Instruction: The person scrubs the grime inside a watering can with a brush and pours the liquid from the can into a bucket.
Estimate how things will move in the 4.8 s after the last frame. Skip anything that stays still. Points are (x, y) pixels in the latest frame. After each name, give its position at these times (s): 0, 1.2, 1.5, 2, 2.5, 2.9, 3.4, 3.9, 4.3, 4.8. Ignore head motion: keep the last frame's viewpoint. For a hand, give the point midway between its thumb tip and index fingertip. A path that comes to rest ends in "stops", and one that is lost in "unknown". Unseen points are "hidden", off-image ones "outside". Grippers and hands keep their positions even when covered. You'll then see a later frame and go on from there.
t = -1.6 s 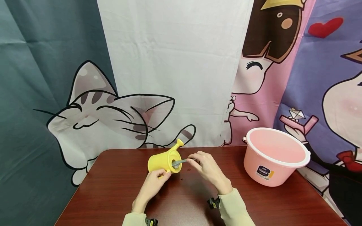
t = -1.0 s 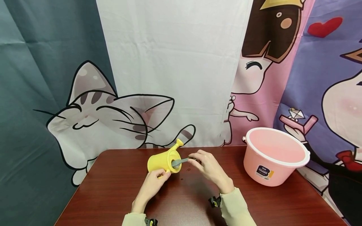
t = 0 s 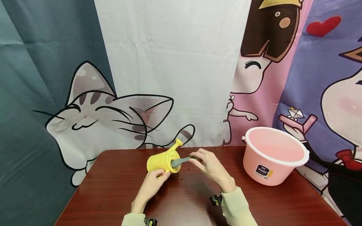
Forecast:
gray-green scrub brush: (186, 159) (186, 159) (186, 159) (187, 157) (186, 157) (191, 156) (202, 155) (206, 158) (205, 159) (206, 161)
left hand: (166, 178) (166, 178) (165, 178) (165, 177) (164, 177) (164, 177) (164, 177) (164, 176) (163, 175) (160, 173)
right hand: (188, 161) (194, 160) (195, 159) (197, 157) (197, 156) (202, 155) (214, 155) (214, 161) (215, 164) (222, 163)

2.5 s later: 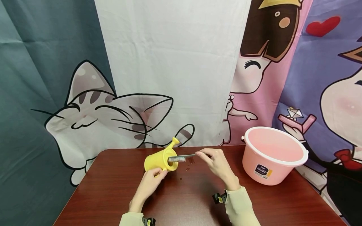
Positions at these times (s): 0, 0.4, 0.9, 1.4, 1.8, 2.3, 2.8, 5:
yellow watering can: (161, 161) (161, 161) (161, 161) (161, 161) (160, 160) (159, 158) (158, 158) (152, 162)
gray-green scrub brush: (186, 156) (192, 157) (204, 156) (207, 157) (208, 159) stops
left hand: (164, 176) (163, 176) (164, 176) (163, 176) (162, 175) (159, 173) (158, 172) (145, 170)
right hand: (197, 156) (201, 155) (214, 155) (213, 160) (214, 163) (222, 162) (239, 147) unknown

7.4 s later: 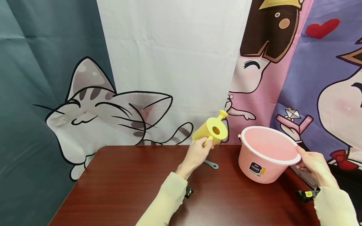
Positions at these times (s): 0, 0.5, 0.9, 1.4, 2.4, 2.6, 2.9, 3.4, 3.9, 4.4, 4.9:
yellow watering can: (210, 131) (233, 124) (239, 125) (248, 126) (256, 127) (259, 127) (263, 125) (270, 123) (275, 121) (277, 124) (276, 124)
left hand: (212, 145) (234, 140) (242, 141) (250, 145) (258, 147) (260, 146) (263, 144) (263, 141) (261, 137) (256, 131) (258, 135)

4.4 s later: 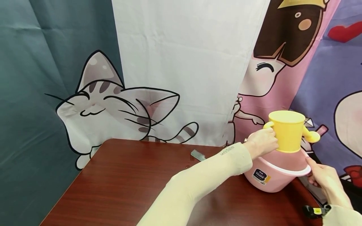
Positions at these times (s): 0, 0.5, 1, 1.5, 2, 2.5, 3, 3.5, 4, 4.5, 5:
yellow watering can: (287, 131) (286, 132) (284, 131) (283, 124) (278, 123) (268, 129) (255, 131) (231, 135) (206, 144) (180, 153) (155, 156)
left hand: (264, 137) (265, 142) (269, 145) (270, 139) (267, 140) (268, 150) (259, 151) (233, 147) (206, 155) (178, 161) (153, 164)

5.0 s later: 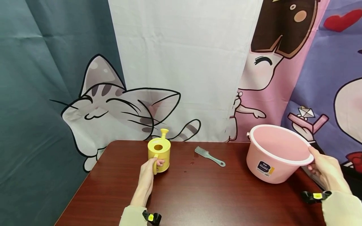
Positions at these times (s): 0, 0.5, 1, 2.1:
yellow watering can: (159, 154) (147, 156) (140, 157) (139, 158)
left hand: (158, 162) (144, 164) (138, 166) unknown

